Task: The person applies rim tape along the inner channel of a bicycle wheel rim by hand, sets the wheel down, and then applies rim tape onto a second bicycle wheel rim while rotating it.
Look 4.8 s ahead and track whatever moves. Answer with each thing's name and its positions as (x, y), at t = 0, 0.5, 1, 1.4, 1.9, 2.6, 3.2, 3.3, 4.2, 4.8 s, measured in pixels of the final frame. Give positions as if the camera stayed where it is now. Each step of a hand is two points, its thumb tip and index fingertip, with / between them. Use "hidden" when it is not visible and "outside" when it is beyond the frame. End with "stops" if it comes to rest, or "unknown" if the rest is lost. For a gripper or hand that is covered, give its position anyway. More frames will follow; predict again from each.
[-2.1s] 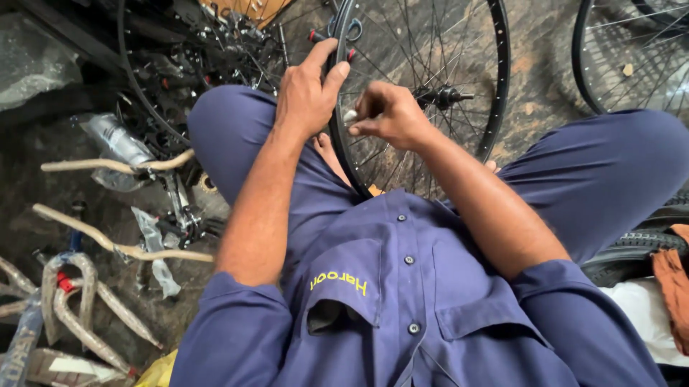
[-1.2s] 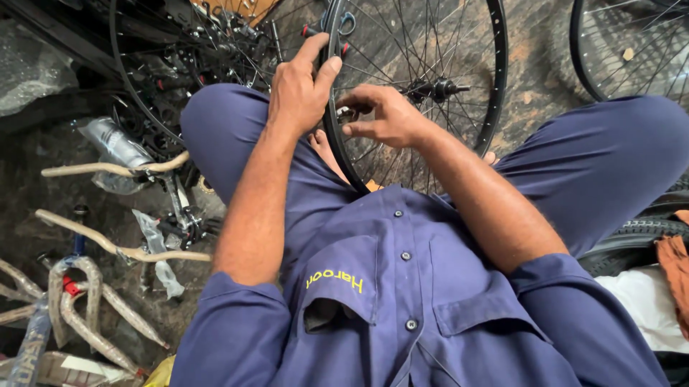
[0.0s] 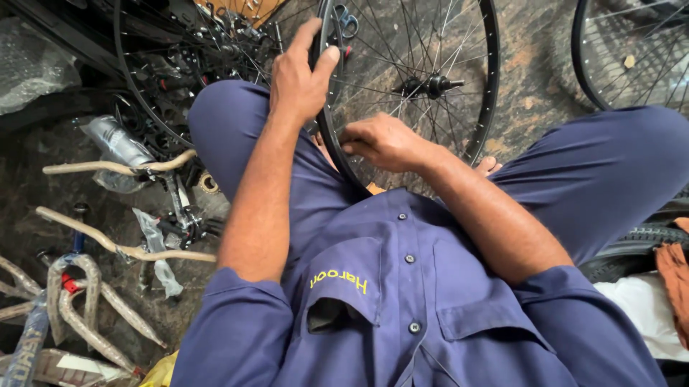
small round silver spoke wrench: hidden (334, 118) (343, 123) (346, 121) (340, 120) (344, 122) (345, 117) (345, 117) (342, 117) (342, 130)
left hand: (335, 48)/(317, 16) (325, 56)/(318, 37) (332, 59)/(322, 42) (334, 58)/(319, 56) (329, 60)/(316, 59) (330, 60)/(315, 55) (331, 59)/(316, 54) (331, 57)/(316, 53) (325, 58)/(312, 27) (328, 59)/(319, 35)
right hand: (347, 150)/(347, 143) (338, 127)/(340, 112) (342, 136)/(339, 113) (343, 137)/(341, 113) (346, 136)/(345, 114) (347, 139)/(343, 114) (347, 140)/(336, 110) (346, 140)/(335, 111) (343, 130)/(344, 115) (340, 148)/(337, 129)

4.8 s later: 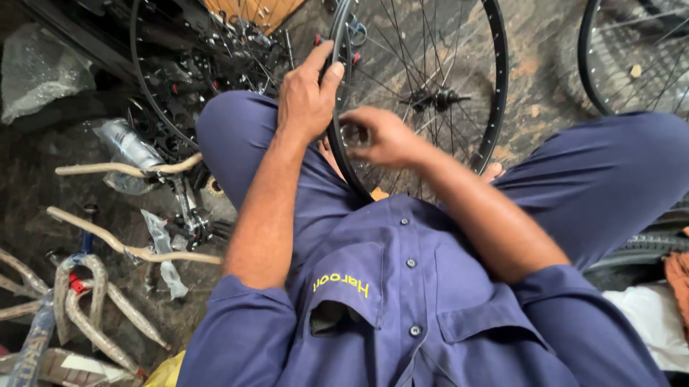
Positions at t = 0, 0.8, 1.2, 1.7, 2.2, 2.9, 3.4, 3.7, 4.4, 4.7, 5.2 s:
small round silver spoke wrench: (351, 132) (350, 132) (351, 133) (354, 136) (356, 132) (362, 145) (345, 126) (352, 134) stops
right hand: (348, 150)/(346, 132) (358, 150)/(357, 128) (356, 143)/(361, 130) (354, 148)/(356, 124) (352, 153)/(346, 125) (361, 150)/(358, 138) (352, 128)/(350, 121) (349, 145)/(345, 121) (351, 146)/(349, 124) (351, 143)/(355, 123) (349, 143)/(348, 120)

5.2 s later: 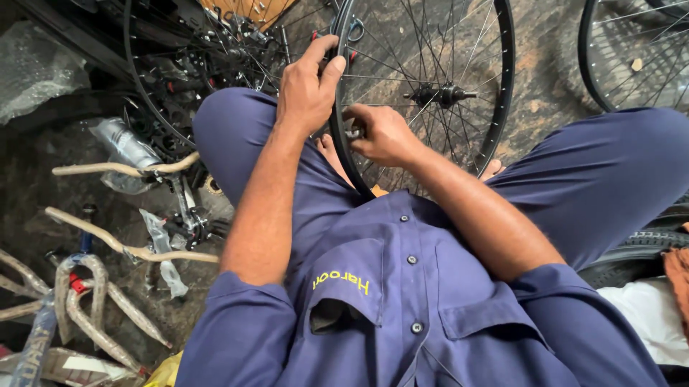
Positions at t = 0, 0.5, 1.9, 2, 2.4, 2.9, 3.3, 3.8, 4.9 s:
small round silver spoke wrench: (353, 132) (356, 155) (354, 124) (348, 125) (349, 126) (354, 129) (353, 127) (348, 124) (359, 161)
left hand: (340, 57)/(336, 38) (344, 51)/(334, 23) (338, 55)/(333, 44) (336, 57)/(324, 50) (336, 57)/(320, 47) (341, 59)/(325, 47) (341, 59)/(324, 48) (337, 57)/(320, 45) (346, 59)/(328, 25)
right hand: (348, 143)/(347, 119) (355, 155)/(356, 149) (349, 144)/(348, 119) (355, 140)/(357, 123) (354, 138)/(358, 122) (352, 141)/(351, 117) (350, 142)/(346, 119) (355, 135)/(357, 119) (361, 168)/(355, 153)

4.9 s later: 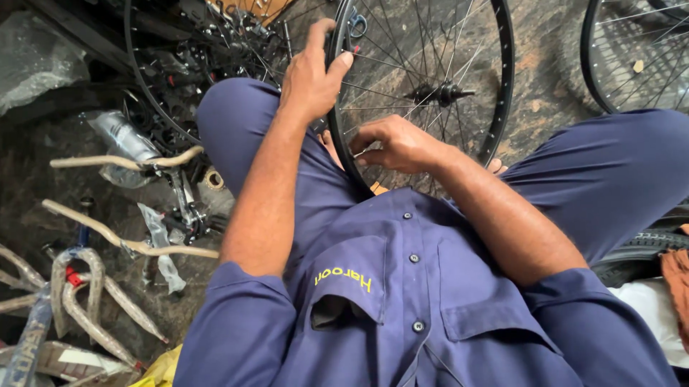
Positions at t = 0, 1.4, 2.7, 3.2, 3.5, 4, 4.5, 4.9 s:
small round silver spoke wrench: (358, 158) (353, 128) (349, 124) (354, 123) (349, 120) (352, 135) (362, 120) (346, 111)
left hand: (346, 56)/(328, 22) (343, 61)/(337, 44) (337, 61)/(329, 46) (342, 57)/(334, 40) (340, 58)/(329, 42) (340, 53)/(325, 27) (342, 57)/(332, 39) (340, 57)/(331, 43)
right hand: (361, 165)/(355, 151) (351, 140)/(349, 117) (356, 132)/(360, 119) (353, 136)/(354, 117) (358, 126)/(356, 116) (352, 146)/(346, 127) (362, 130)/(364, 116) (351, 111)/(350, 108)

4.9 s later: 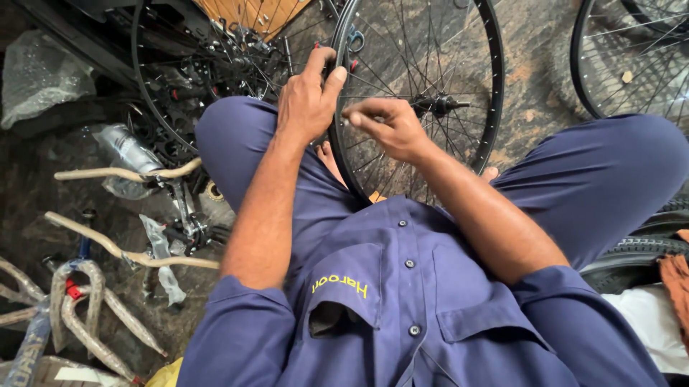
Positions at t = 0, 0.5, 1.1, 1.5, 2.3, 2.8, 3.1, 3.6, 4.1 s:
small round silver spoke wrench: (347, 119) (350, 123) (356, 125) (354, 122) (351, 124) (358, 144) (363, 157) (349, 120) (351, 127)
left hand: (341, 67)/(332, 54) (333, 65)/(333, 58) (349, 74)/(336, 65) (342, 70)/(332, 63) (341, 72)/(330, 65) (343, 54)/(334, 30) (346, 70)/(340, 50) (341, 68)/(337, 47) (341, 71)/(339, 55)
right hand: (351, 119)/(350, 116) (355, 135)/(359, 120) (353, 141)/(350, 118) (355, 143)/(353, 117) (356, 138)/(356, 123) (350, 147)/(351, 140) (364, 159)/(362, 146) (353, 117)/(350, 114) (357, 136)/(362, 124)

